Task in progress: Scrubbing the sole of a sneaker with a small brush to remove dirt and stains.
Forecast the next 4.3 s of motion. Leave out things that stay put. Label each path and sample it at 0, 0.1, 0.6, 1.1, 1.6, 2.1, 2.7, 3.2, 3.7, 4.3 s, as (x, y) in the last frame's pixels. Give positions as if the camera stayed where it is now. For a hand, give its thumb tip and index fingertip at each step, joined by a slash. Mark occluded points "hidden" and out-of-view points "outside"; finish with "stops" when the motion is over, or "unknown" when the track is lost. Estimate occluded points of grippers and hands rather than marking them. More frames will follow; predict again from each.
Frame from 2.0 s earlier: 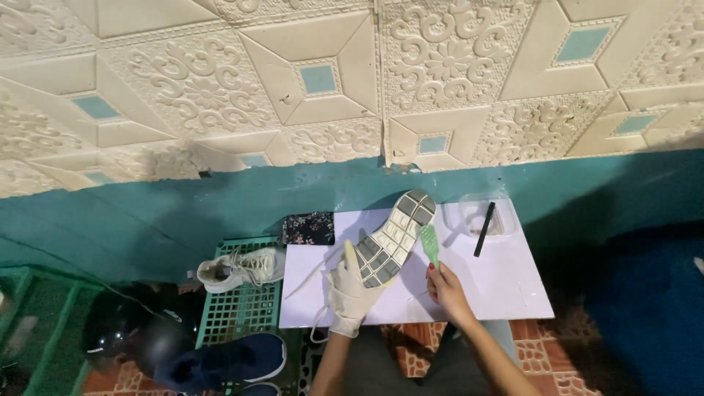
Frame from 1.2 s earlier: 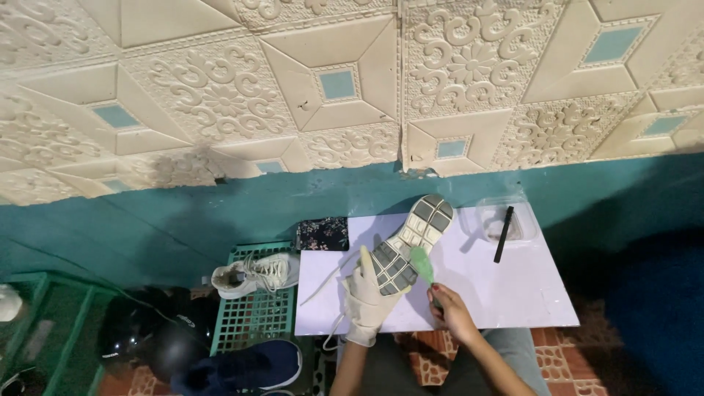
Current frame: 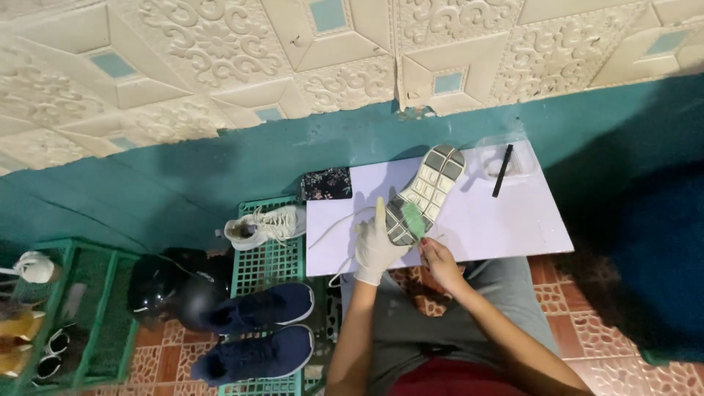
white sneaker with gray tread: (425, 195) (427, 194) (434, 196) (442, 206) (440, 205) (440, 207) (442, 208) (440, 206) (437, 201) (436, 199)
small green scrub brush: (416, 224) (401, 237) (417, 225) (427, 235) (410, 237) (424, 219) (417, 224) (413, 235) (411, 243) (421, 238)
left hand: (412, 242)/(380, 199) (405, 237)/(379, 201) (412, 239)/(388, 197) (421, 254)/(400, 207) (419, 250)/(393, 206) (413, 244)/(389, 210) (412, 242)/(391, 215) (418, 245)/(388, 209) (420, 245)/(393, 203) (414, 246)/(389, 199)
right hand: (425, 241)/(417, 256) (416, 251)/(416, 261) (424, 242)/(418, 254) (433, 250)/(426, 265) (419, 253)/(414, 264) (431, 236)/(425, 249) (426, 237)/(421, 255) (429, 248)/(423, 256) (427, 253)/(424, 265) (436, 246)/(434, 262)

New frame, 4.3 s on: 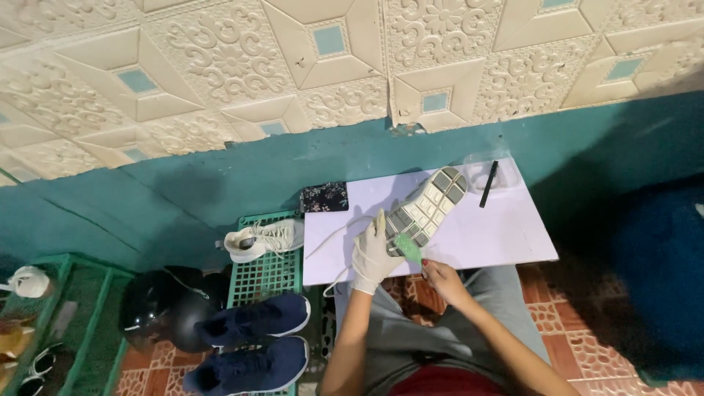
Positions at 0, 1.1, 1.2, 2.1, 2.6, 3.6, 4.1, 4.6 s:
small green scrub brush: (411, 251) (423, 242) (425, 242) (449, 234) (435, 236) (424, 233) (436, 214) (433, 215)
right hand: (425, 259)/(424, 275) (434, 257)/(432, 271) (438, 254)/(437, 269) (459, 250)/(453, 262) (448, 252)/(442, 264) (433, 248)/(432, 260) (445, 230)/(440, 245) (442, 230)/(437, 246)

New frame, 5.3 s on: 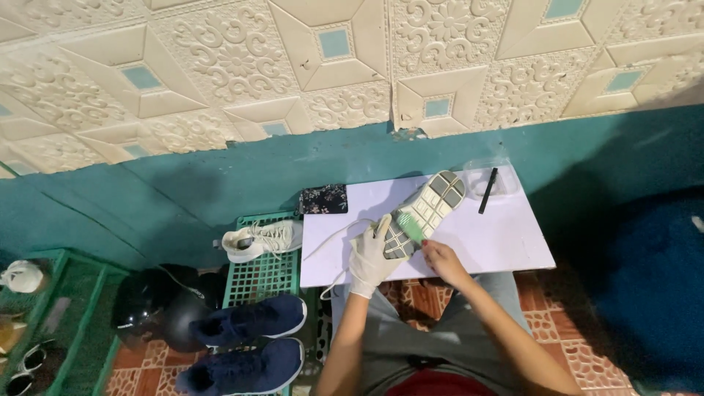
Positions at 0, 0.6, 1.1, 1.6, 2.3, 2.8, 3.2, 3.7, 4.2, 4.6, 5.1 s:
small green scrub brush: (414, 231) (418, 230) (443, 216) (446, 221) (440, 227) (446, 223) (441, 230) (451, 224) (450, 224) (445, 228) (453, 223)
right hand: (425, 244)/(424, 258) (430, 240)/(429, 256) (454, 232)/(449, 247) (450, 235)/(458, 233) (444, 242)/(454, 234) (449, 240)/(460, 234) (447, 246)/(453, 237) (449, 241)/(460, 231) (456, 239)/(461, 232) (450, 243)/(457, 236) (458, 238)/(463, 232)

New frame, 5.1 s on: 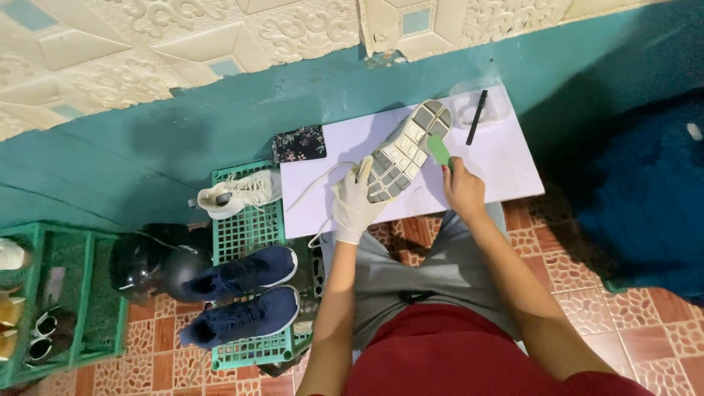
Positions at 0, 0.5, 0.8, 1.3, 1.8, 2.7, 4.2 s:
small green scrub brush: (441, 153) (427, 159) (430, 160) (429, 160) (442, 146) (435, 143) (423, 139)
right hand: (446, 169)/(451, 162) (437, 173)/(442, 167) (438, 176)/(443, 168) (437, 175)/(442, 169) (446, 163)/(451, 160) (439, 161)/(442, 159) (426, 154)/(430, 150)

